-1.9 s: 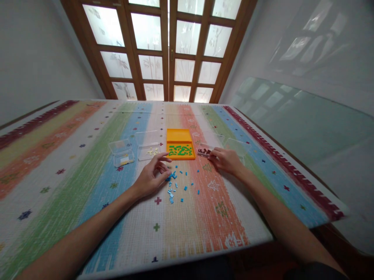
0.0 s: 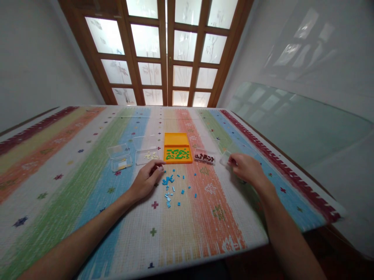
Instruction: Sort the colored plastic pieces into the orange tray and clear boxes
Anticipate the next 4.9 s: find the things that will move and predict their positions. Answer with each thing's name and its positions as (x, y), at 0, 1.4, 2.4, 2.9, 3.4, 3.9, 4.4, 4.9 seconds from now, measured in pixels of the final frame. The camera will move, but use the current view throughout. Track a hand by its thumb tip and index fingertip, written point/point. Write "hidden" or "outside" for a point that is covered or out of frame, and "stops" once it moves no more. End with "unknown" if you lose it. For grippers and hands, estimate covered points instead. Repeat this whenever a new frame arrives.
clear hinged box for blue pieces: (228, 159) (167, 157) (162, 152) (166, 154) (165, 154) (163, 153) stops
left hand: (162, 168)/(165, 166) (165, 170)/(157, 148) (161, 164)/(153, 145) (164, 168)/(160, 149) (164, 168)/(159, 149) (162, 165)/(155, 146) (161, 164)/(154, 145) (161, 163)/(152, 145)
right hand: (232, 163)/(230, 166) (179, 172)/(169, 168) (194, 173)/(192, 175) (182, 160)/(181, 161) (175, 157)/(172, 157) (174, 175)/(167, 178) (171, 172)/(167, 174) (175, 169)/(168, 172)

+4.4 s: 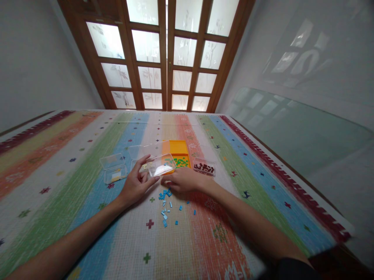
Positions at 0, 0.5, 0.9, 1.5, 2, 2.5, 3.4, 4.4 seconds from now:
right hand: (168, 184)/(164, 186) (173, 181)/(166, 183) (175, 183)/(163, 184) (180, 191)/(172, 185) (178, 188)/(173, 186) (177, 190)/(173, 187) (175, 190)/(176, 186) (179, 188)/(173, 192)

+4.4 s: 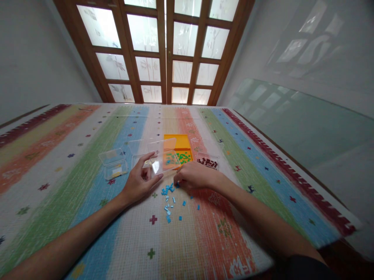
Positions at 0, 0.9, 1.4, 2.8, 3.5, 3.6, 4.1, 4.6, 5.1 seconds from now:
clear hinged box for blue pieces: (164, 160) (164, 160) (164, 160) (171, 167) (165, 161) (165, 162) (167, 164) (171, 167) (165, 163)
left hand: (162, 174)/(156, 154) (162, 175)/(156, 155) (162, 174)/(155, 155) (165, 181)/(162, 160) (163, 176)/(158, 156) (163, 176)/(158, 156) (164, 178)/(160, 158) (165, 181)/(163, 160) (164, 176)/(160, 155)
right hand: (182, 183)/(176, 187) (182, 183)/(181, 184) (180, 182)/(181, 186) (180, 166)/(178, 166) (182, 182)/(180, 184) (183, 181)/(181, 183) (176, 180)/(173, 181) (171, 172)/(170, 174) (175, 172)/(173, 175)

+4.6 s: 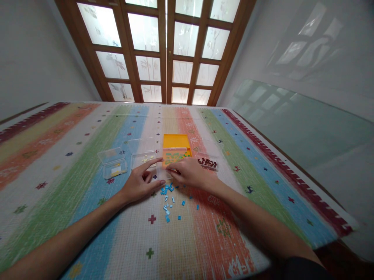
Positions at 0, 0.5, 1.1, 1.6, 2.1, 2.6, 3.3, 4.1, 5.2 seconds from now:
clear hinged box for blue pieces: (170, 166) (164, 162) (164, 162) (163, 161) (161, 159) (161, 160) (162, 160) (167, 167) (165, 165)
left hand: (164, 180)/(162, 159) (163, 176)/(159, 154) (163, 177)/(160, 156) (163, 176)/(159, 155) (162, 174)/(157, 154) (163, 175)/(156, 154) (162, 175)/(157, 155) (165, 183)/(162, 161) (164, 179)/(162, 159)
right hand: (170, 172)/(170, 174) (174, 172)/(172, 174) (175, 174)/(173, 176) (173, 173)/(170, 173) (171, 190)/(169, 185) (173, 186)/(169, 187) (176, 189)/(172, 190) (173, 171)/(170, 168) (170, 191)/(165, 188)

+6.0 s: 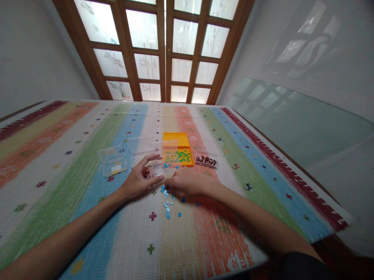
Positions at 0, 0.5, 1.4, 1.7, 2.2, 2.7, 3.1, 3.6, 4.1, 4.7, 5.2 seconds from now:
small blue plastic piece: (183, 201) (183, 201) (183, 201) (183, 201) (183, 201) (183, 201) (183, 201) (178, 183) (173, 167) hidden hidden
right hand: (171, 189)/(168, 189) (173, 169)/(171, 168) (179, 170)/(179, 170) (169, 189)/(164, 186) (167, 187)/(163, 187) (167, 172)/(164, 173) (177, 177)/(172, 178) (188, 199)/(183, 203) (176, 172)/(173, 171) (177, 171)/(172, 173) (172, 215)/(166, 218)

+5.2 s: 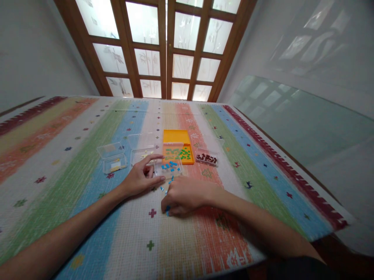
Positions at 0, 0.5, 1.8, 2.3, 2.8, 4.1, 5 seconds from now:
right hand: (171, 212)/(165, 215) (178, 204)/(176, 204) (169, 209)/(169, 201) (174, 188)/(172, 187) (180, 163)/(179, 163) (178, 166)/(177, 166) (177, 168)/(173, 167)

